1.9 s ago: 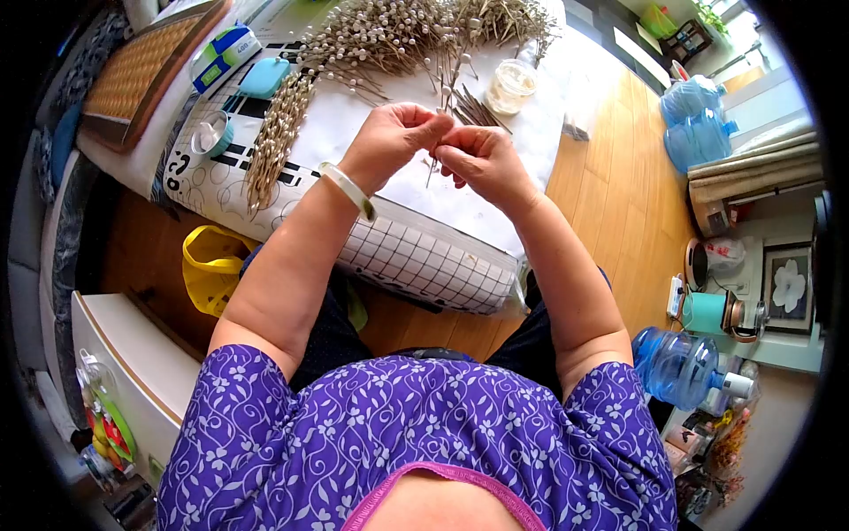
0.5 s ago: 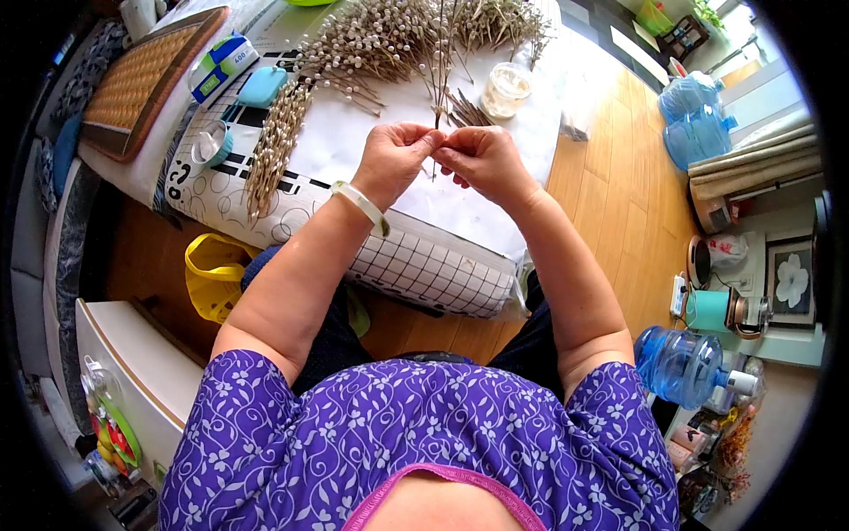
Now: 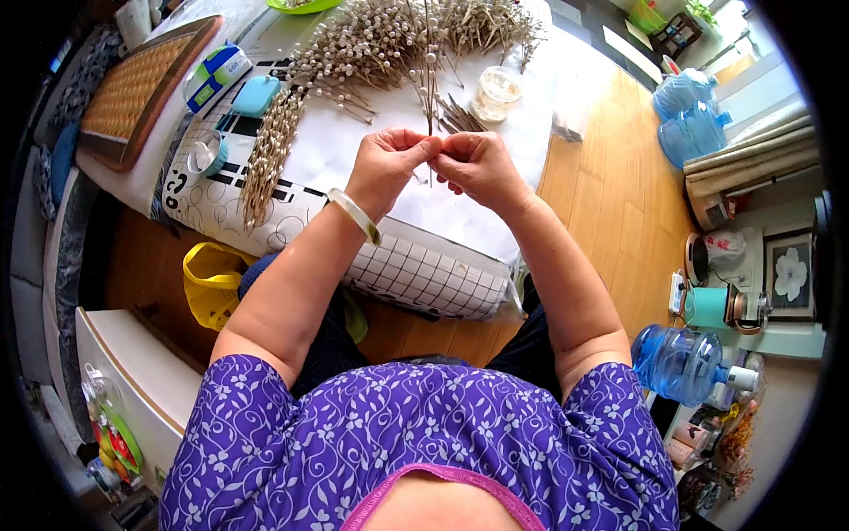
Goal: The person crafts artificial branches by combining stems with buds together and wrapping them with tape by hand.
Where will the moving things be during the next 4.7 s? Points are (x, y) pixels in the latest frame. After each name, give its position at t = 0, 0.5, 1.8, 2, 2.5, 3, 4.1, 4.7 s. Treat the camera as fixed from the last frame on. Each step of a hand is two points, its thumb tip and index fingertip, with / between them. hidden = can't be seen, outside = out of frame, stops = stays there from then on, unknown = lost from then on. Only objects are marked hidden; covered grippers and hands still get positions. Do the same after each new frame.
branch of stems with white buds: (430, 100) (425, 96) (423, 108) (430, 114) (358, 89) (377, 107) (354, 101) (451, 215)
thin stem with white buds: hidden hidden hidden hidden (413, 36) hidden (400, 65) (414, 155)
strip of tan tape: hidden (428, 149) (404, 206) (407, 210) (365, 166) hidden hidden hidden
left hand: (435, 141)/(437, 146) (417, 132)/(420, 137) (405, 186)/(411, 188) (408, 192)/(415, 192) (358, 154)/(364, 149) (363, 163)/(364, 159) (356, 166)/(362, 173) (412, 256)/(415, 258)
right hand: (431, 156)/(433, 167) (435, 156)/(433, 167) (372, 38)/(377, 37) outside (393, 49)/(394, 54) (340, 67)/(333, 91) (376, 96)/(354, 110) (394, 141)/(401, 153)

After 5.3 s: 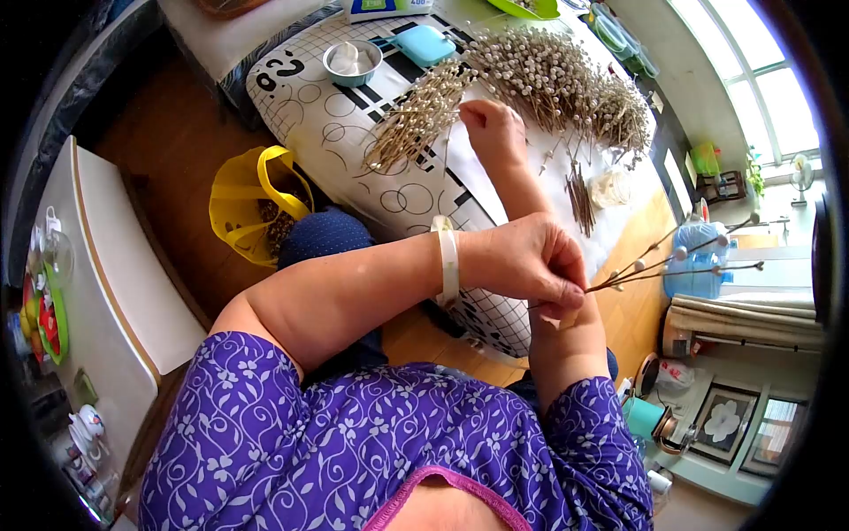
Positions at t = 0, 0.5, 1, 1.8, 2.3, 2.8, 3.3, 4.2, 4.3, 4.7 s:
branch of stems with white buds: (639, 269) (643, 254) (643, 288) (632, 328) (635, 322) (635, 322) (632, 330) (648, 304) (651, 301) (648, 295)
thin stem with white buds: hidden hidden hidden (557, 202) (549, 196) (543, 193) (537, 200) stops
strip of tan tape: (566, 320) (569, 311) hidden hidden hidden hidden hidden hidden hidden (572, 337)
left hand: (578, 304)/(576, 305) (584, 295)/(582, 294) (580, 318)/(577, 318) (578, 347)/(572, 345) stops
right hand: (465, 115)/(465, 113) (443, 119)/(431, 117) (570, 175)/(570, 165) (546, 222)/(549, 230) (545, 203)/(549, 210) (543, 201)/(544, 207) (555, 196)/(552, 207) (463, 111)/(466, 109) (452, 107)/(454, 105) (492, 77)/(491, 76)

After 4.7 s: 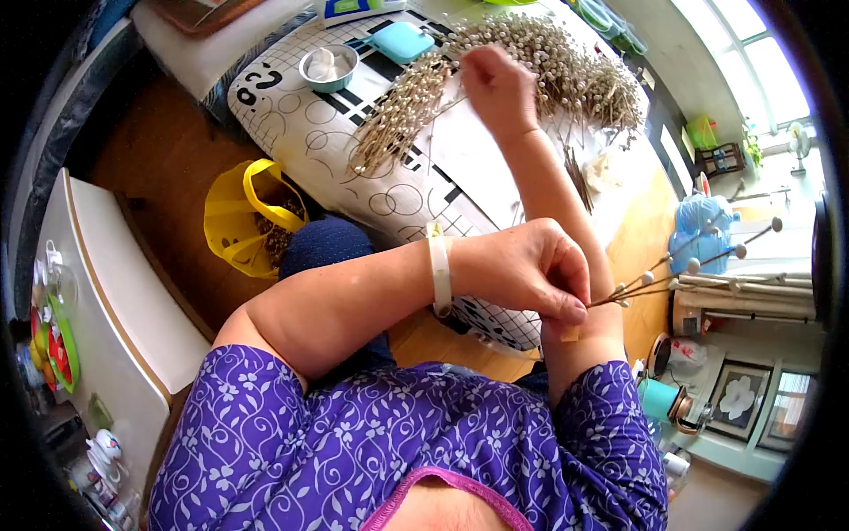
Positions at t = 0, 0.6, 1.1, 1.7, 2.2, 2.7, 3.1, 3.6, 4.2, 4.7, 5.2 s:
branch of stems with white buds: (647, 284) (633, 327) (628, 342) (630, 337) (627, 333) (600, 364) (602, 371) (603, 359) (618, 215) stops
thin stem with white buds: hidden (567, 187) (560, 207) (550, 193) (543, 190) (538, 194) (538, 184) (540, 176) hidden hidden hidden
strip of tan tape: (569, 333) hidden hidden hidden hidden hidden hidden hidden (588, 270) (595, 268) (599, 274)
left hand: (580, 321)/(578, 320) (577, 351)/(570, 348) (575, 359)/(571, 356) (572, 357)/(571, 355) (568, 354)/(566, 350) (550, 365)/(545, 362) (540, 369)/(537, 363) (541, 361)/(541, 354) (590, 255)/(590, 254) (594, 252)/(595, 253) (597, 252)/(596, 256)
right hand: (469, 67)/(468, 66) (566, 228)/(563, 221) (559, 232)/(567, 239) (541, 219)/(544, 230) (535, 211)/(539, 225) (525, 216)/(527, 235) (515, 212)/(524, 230) (525, 222)/(524, 229) (604, 232)/(601, 235) (607, 230)/(605, 234) (611, 234)/(606, 236)

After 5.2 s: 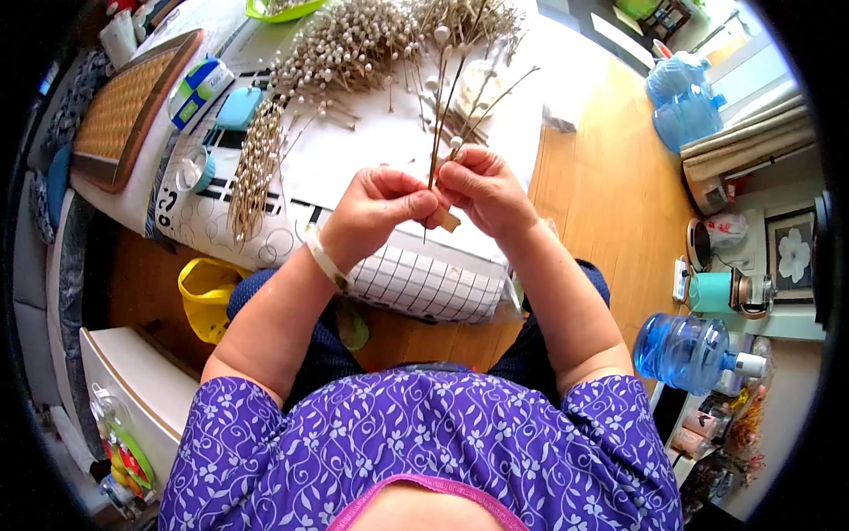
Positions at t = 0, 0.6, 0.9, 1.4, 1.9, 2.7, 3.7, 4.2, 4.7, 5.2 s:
branch of stems with white buds: (439, 133) (446, 125) (433, 135) (432, 137) (397, 122) (373, 109) (363, 106) stops
strip of tan tape: (448, 220) (452, 204) (445, 205) (441, 206) (414, 191) (395, 176) (391, 165) stops
left hand: (428, 199)/(433, 202) (437, 198)/(444, 192) (431, 195)/(436, 189) (426, 193)/(432, 189) (398, 177)/(402, 175) (381, 164)/(383, 159) (368, 154)/(378, 149) stops
right hand: (444, 166)/(443, 171) (446, 166)/(451, 175) (444, 164)/(441, 170) (435, 167)/(432, 173) (483, 130)/(485, 131) (503, 61)/(503, 64) (457, 134)/(457, 136) (456, 138)/(458, 139) (455, 154)/(455, 153) (457, 146)/(456, 145)

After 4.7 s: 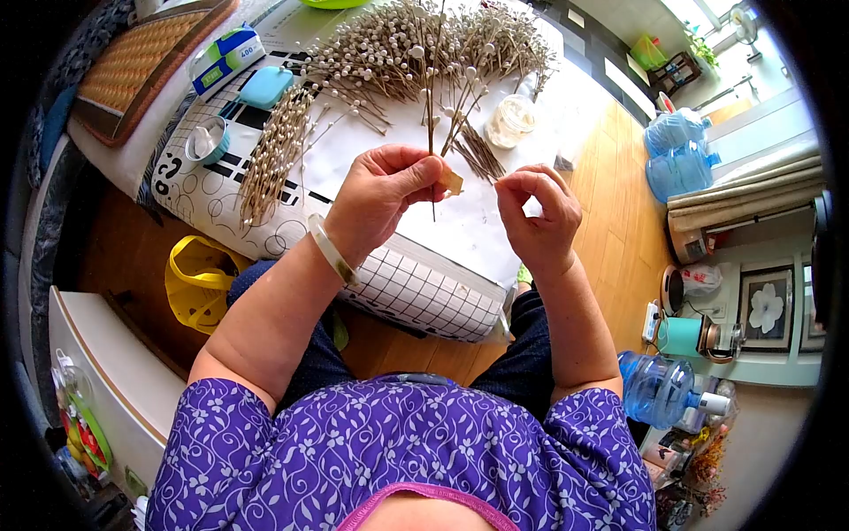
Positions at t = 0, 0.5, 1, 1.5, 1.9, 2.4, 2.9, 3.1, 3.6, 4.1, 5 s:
branch of stems with white buds: (435, 117) (438, 118) (439, 118) (440, 123) (450, 126) (464, 142) (490, 167) (486, 167) (478, 163) (483, 170) (497, 165)
strip of tan tape: (451, 181) (452, 184) (452, 184) (453, 182) (462, 191) (464, 212) (478, 235) (474, 232) (466, 227) (459, 223) (456, 216)
left hand: (431, 160)/(441, 162) (432, 161)/(442, 166) (430, 160)/(440, 164) (433, 160)/(442, 165) (440, 166)/(448, 168) (447, 184)/(455, 187) (468, 208)/(472, 216) (465, 206)/(472, 215) (462, 202)/(461, 203) (459, 205)/(459, 206) (454, 208)/(459, 203)
right hand: (505, 184)/(507, 184) (507, 177)/(509, 176) (502, 183)/(506, 183) (528, 175)/(531, 176) (549, 130)/(550, 130) (535, 148)/(524, 144) (522, 168)/(514, 169) (521, 169)/(513, 167) (503, 183)/(496, 181) (481, 179)/(474, 177) (481, 172)/(476, 171)

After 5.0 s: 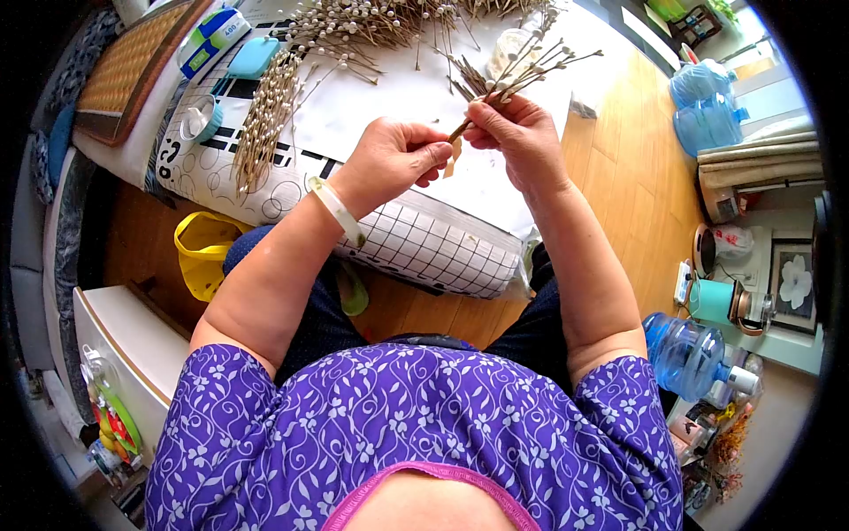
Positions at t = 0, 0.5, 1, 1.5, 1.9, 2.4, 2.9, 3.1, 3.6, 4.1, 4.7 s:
branch of stems with white buds: (494, 97) (495, 96) (485, 88) (481, 80) (496, 90) (481, 81) (494, 82) (476, 75) (478, 81) (494, 88) (504, 88)
strip of tan tape: (452, 157) (450, 147) (453, 146) (463, 146) (455, 147) (446, 154) (465, 164) (456, 143) (471, 162) stops
left hand: (448, 148)/(455, 143) (443, 144)/(443, 145) (439, 136)/(446, 145) (431, 126)/(444, 116) (436, 130)/(449, 121) (439, 134)/(444, 145) (441, 130)/(453, 149) (432, 123)/(440, 143) (438, 127)/(440, 135) (444, 134)/(441, 135) (452, 139)/(450, 147)
right hand: (475, 106)/(471, 106) (481, 105)/(473, 104) (465, 125)/(449, 117) (457, 134)/(454, 141) (464, 129)/(455, 115) (456, 121)/(450, 118) (467, 123)/(455, 118) (461, 130)/(446, 120) (453, 122)/(447, 123) (459, 122)/(457, 129) (459, 124)/(457, 134)

